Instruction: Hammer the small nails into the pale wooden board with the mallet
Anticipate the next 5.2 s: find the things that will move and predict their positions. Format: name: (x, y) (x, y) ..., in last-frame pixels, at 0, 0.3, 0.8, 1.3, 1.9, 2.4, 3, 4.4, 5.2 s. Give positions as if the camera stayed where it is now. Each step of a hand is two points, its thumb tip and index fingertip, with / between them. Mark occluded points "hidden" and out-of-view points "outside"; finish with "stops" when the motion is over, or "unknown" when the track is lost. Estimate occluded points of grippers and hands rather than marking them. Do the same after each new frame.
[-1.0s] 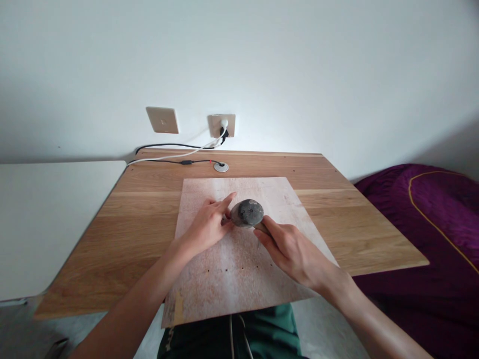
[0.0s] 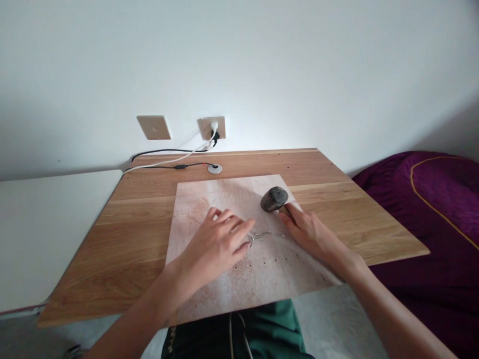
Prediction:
dark rubber mallet: (278, 203) (278, 203) (279, 204) (279, 203) (278, 203) (278, 203) (279, 204) (260, 211) (259, 214)
small metal nail: (252, 240) (248, 234) (241, 224) (235, 216) (237, 219) stops
left hand: (247, 241)/(253, 225) (248, 246)/(260, 238) (258, 247)/(260, 246) (238, 219)/(243, 218) (240, 222)/(241, 224) (241, 221)/(243, 223) (242, 221)/(242, 224) (236, 221)/(245, 194) (237, 219)/(245, 196)
right hand: (282, 213)/(283, 220) (283, 214)/(283, 221) (282, 213)/(283, 221) (281, 213)/(285, 220) (282, 213)/(283, 220) (282, 213)/(283, 221) (282, 213)/(284, 221) (264, 226)/(267, 234) (264, 229)/(268, 236)

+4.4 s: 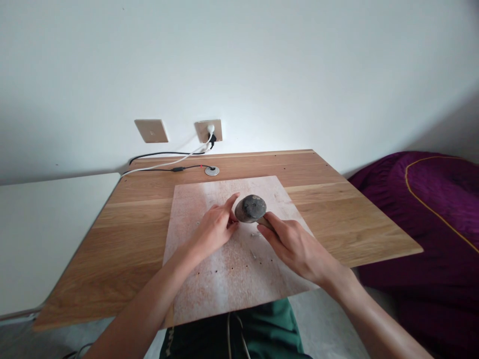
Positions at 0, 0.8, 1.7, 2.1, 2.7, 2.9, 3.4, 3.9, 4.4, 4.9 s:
dark rubber mallet: (255, 211) (255, 214) (266, 214) (297, 207) stops
small metal nail: (235, 222) (235, 223) (236, 222) (237, 221) (239, 218) (239, 218) (248, 214) (250, 216) (249, 216) (246, 210)
left hand: (233, 222)/(241, 194) (234, 220)/(242, 197) (234, 221)/(242, 199) (251, 229)/(261, 215) (239, 197)/(245, 199) (243, 205)/(248, 209) (247, 216)/(260, 218) (248, 217)/(255, 224) (246, 217)/(259, 216) (247, 215)/(254, 208)
right hand: (260, 226)/(263, 234) (260, 229)/(263, 236) (270, 227)/(273, 237) (302, 218)/(298, 221) (300, 220)/(298, 223) (299, 220)/(298, 223) (299, 219)/(298, 224) (298, 220)/(299, 225) stops

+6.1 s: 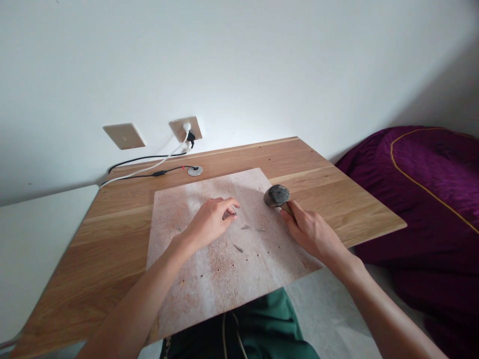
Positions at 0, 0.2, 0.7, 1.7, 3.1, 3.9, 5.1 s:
dark rubber mallet: (280, 199) (280, 199) (280, 199) (249, 213) (250, 210) (246, 215) (280, 205)
left hand: (233, 217)/(240, 210) (233, 217)/(241, 212) (231, 217)/(240, 211) (227, 217)/(238, 192) (229, 216)/(238, 193) (227, 216)/(237, 186) (243, 234)/(256, 232)
right hand: (282, 212)/(284, 217) (282, 212)/(284, 216) (283, 211)/(285, 217) (256, 227)/(259, 233) (253, 225)/(258, 232) (252, 229)/(255, 237) (284, 217)/(283, 222)

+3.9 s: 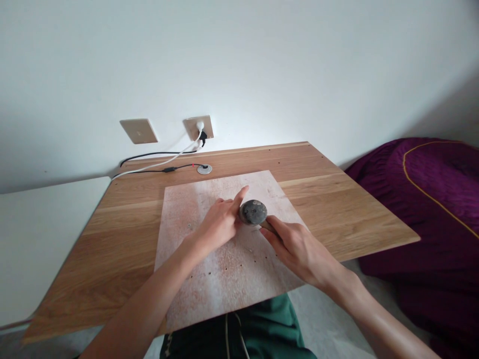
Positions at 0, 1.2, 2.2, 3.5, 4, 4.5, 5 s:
dark rubber mallet: (257, 215) (290, 209) (290, 208) (290, 209) (290, 208) (290, 208) (278, 211)
left hand: (236, 216)/(248, 186) (252, 235)/(264, 233) (258, 215)/(264, 216) (255, 217)/(257, 221) (254, 217)/(255, 222) (254, 217)/(255, 220) (250, 215)/(260, 194)
right hand: (262, 230)/(265, 238) (294, 221)/(291, 226) (294, 220)/(291, 224) (294, 220)/(291, 224) (294, 220)/(291, 224) (294, 220)/(291, 224) (282, 226)/(283, 233)

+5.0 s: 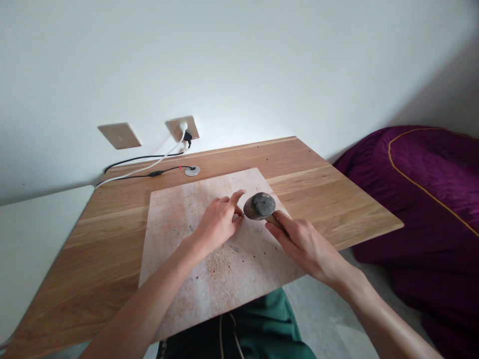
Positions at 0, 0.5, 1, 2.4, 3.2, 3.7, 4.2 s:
dark rubber mallet: (263, 209) (260, 207) (262, 206) (257, 212) (257, 212) (259, 210) (277, 204)
left hand: (238, 215)/(247, 194) (239, 215)/(246, 194) (239, 216)/(247, 195) (237, 218)/(245, 192) (236, 217)/(245, 192) (237, 217)/(244, 192) (241, 218)/(253, 207)
right hand: (268, 224)/(270, 231) (264, 221)/(267, 230) (266, 221)/(267, 228) (263, 225)/(267, 234) (264, 225)/(269, 234) (264, 224)/(268, 231) (281, 217)/(280, 221)

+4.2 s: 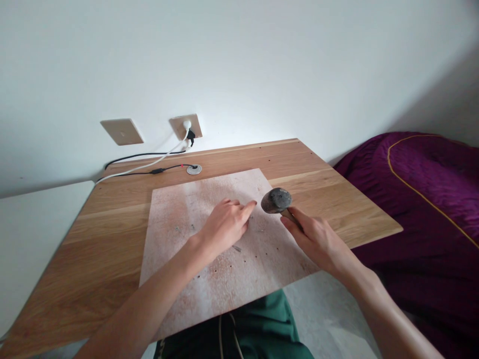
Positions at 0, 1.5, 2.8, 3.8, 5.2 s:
dark rubber mallet: (279, 204) (271, 208) (264, 210) (299, 207) (295, 211)
left hand: (243, 217)/(255, 207) (245, 217)/(254, 218) (238, 216)/(245, 190) (257, 234)/(269, 211) (251, 214)/(259, 215)
right hand: (283, 217)/(282, 221) (275, 222)/(274, 226) (267, 222)/(270, 230) (301, 223)/(301, 228) (298, 227)/(299, 234)

